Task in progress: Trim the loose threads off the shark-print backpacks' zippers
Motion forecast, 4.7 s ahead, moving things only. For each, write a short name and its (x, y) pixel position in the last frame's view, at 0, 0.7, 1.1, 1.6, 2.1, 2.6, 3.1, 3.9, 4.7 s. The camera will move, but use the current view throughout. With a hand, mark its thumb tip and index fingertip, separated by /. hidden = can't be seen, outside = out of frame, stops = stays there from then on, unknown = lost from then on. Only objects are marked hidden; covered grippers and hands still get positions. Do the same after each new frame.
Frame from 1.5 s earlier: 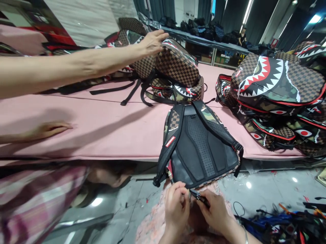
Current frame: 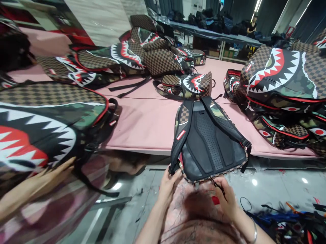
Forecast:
checkered shark-print backpack: (209, 140) (208, 142) (199, 141) (200, 132) (203, 131) (205, 137) (207, 135) (207, 136) (203, 133)
black thread snips with red tag: (217, 185) (211, 174) (202, 169) (178, 160) (185, 160) (213, 152) (197, 149) (180, 148) (180, 139)
right hand: (217, 187)/(212, 184) (211, 173)/(209, 172) (203, 171)/(201, 165) (182, 161)/(178, 159) (191, 159)/(186, 160) (215, 154)/(213, 150) (189, 143)/(186, 143) (178, 149)/(168, 148) (170, 143)/(181, 149)

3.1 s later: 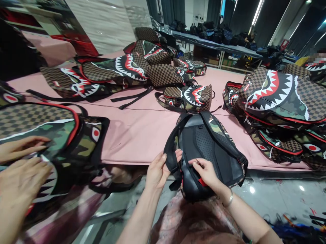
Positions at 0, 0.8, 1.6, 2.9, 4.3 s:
black thread snips with red tag: (200, 169) (183, 168) (184, 159) (189, 169) (191, 174)
left hand: (169, 155)/(170, 149) (161, 153)/(165, 146) (182, 174)/(178, 171) (185, 178)/(183, 173) (184, 176)/(182, 175)
right hand: (193, 164)/(189, 163) (181, 168)/(172, 168) (175, 165)/(184, 169) (185, 172)/(184, 172) (194, 176)/(193, 176)

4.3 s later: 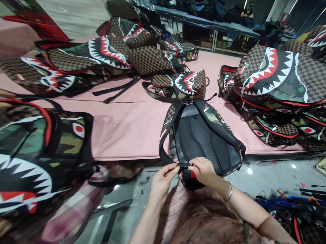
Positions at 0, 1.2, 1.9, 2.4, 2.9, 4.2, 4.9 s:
checkered shark-print backpack: (201, 142) (196, 149) (189, 146) (178, 151) (179, 152) (176, 153) (205, 118)
black thread snips with red tag: (187, 165) (237, 144) (209, 184) (228, 162) (227, 156) (225, 146) (238, 139)
right hand: (191, 166)/(190, 167) (234, 148)/(238, 139) (202, 194)/(200, 184) (230, 162)/(227, 160) (226, 159)/(227, 158) (223, 146)/(224, 148) (220, 132)/(227, 133)

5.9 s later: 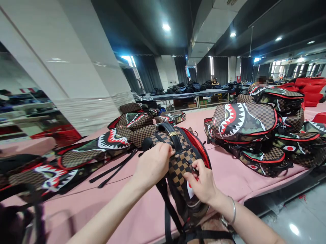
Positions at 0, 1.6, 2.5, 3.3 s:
checkered shark-print backpack: (181, 173) (164, 191) (161, 193) (159, 199)
black thread snips with red tag: (194, 174) hidden (183, 164) (193, 164)
left hand: (170, 151)/(168, 155) (131, 149)/(142, 131) (129, 158)/(141, 145) (163, 179)/(159, 185)

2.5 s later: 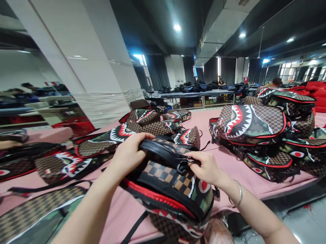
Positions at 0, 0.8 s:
black thread snips with red tag: (192, 161) (201, 162)
left hand: (143, 150)/(154, 140) (173, 173)/(169, 178)
right hand: (192, 164)/(181, 158) (199, 166)/(198, 161)

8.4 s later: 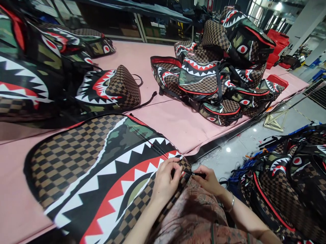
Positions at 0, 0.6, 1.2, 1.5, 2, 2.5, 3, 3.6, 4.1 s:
checkered shark-print backpack: (107, 178) (110, 183) (111, 189) (109, 191) (109, 191) (107, 193) (104, 193) (93, 198) (104, 191)
black thread snips with red tag: (196, 174) (194, 164) (182, 176) (181, 176) (180, 177) (178, 182) (185, 191) (193, 178) (191, 163)
left hand: (179, 167)/(179, 170) (170, 184)/(167, 189) (168, 184)/(170, 189) (168, 184)/(169, 190) (166, 185)/(169, 192) (165, 184)/(167, 191) (164, 184)/(168, 189) (169, 196)/(174, 199) (165, 182)/(168, 185)
right hand: (193, 177)/(193, 176) (192, 169)/(192, 165) (185, 174)/(184, 173) (187, 174)/(185, 171) (184, 175)/(183, 173) (180, 182)/(180, 179) (186, 196)/(184, 190) (188, 182)/(191, 179) (191, 167)/(192, 164)

